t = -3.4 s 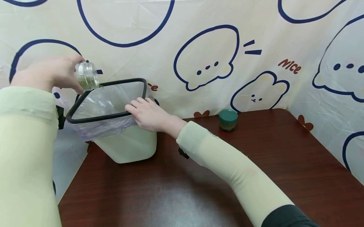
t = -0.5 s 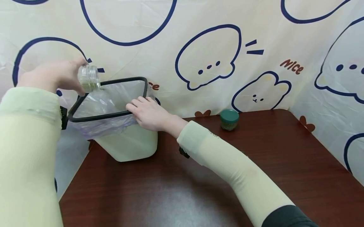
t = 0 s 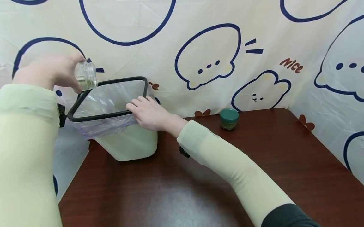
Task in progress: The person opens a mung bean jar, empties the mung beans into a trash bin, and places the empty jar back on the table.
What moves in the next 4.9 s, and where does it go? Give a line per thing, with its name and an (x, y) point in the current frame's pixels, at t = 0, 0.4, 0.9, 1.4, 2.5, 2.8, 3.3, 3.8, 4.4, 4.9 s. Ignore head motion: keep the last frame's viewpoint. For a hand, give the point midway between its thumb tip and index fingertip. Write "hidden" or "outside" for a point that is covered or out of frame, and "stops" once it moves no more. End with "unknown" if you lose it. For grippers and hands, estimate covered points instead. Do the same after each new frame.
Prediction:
clear ribbed glass jar: (85, 76) (86, 74) (88, 71) (87, 74) (92, 74) (94, 74) (98, 76) (101, 76) (101, 78) (100, 74)

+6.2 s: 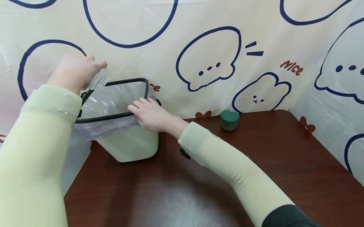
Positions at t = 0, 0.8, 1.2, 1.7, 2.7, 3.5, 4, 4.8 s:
clear ribbed glass jar: (97, 78) (100, 76) (99, 72) (96, 78) (97, 75) (101, 75) (121, 70) (162, 72)
left hand: (89, 73) (92, 70) (91, 66) (89, 72) (88, 70) (91, 68) (113, 67) (156, 74)
right hand: (130, 114) (130, 113) (130, 114) (129, 114) (126, 110) (149, 110) (164, 105) (186, 108)

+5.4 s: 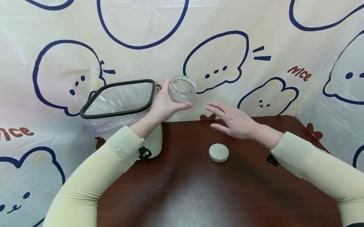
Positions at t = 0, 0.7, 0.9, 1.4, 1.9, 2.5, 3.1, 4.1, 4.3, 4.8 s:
clear ribbed glass jar: (182, 90) (187, 119) (186, 123) (188, 131) (189, 134) (189, 137) stops
left hand: (181, 91) (185, 117) (184, 123) (186, 131) (186, 135) (187, 139) (185, 139) (182, 135) (183, 135) (184, 138)
right hand: (205, 117) (218, 128) (222, 128) (228, 129) (236, 129) (239, 128) (243, 123) (243, 117) (242, 116) (241, 114)

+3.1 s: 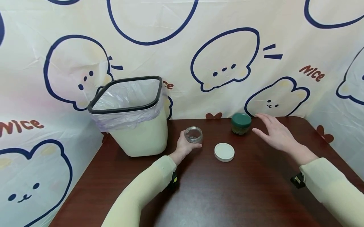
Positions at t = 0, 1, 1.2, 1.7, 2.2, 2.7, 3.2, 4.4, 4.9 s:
green-lidded jar of mung beans: (241, 124) (241, 124) (241, 124) (241, 124) (241, 124) (240, 124) (240, 124) (237, 122) (233, 120)
left hand: (191, 138) (187, 133) (189, 134) (190, 136) (194, 140) (195, 146) (200, 152) (212, 133) (213, 124)
right hand: (251, 123) (251, 117) (250, 116) (248, 114) (244, 113) (236, 114) (233, 117) (231, 116) (229, 115)

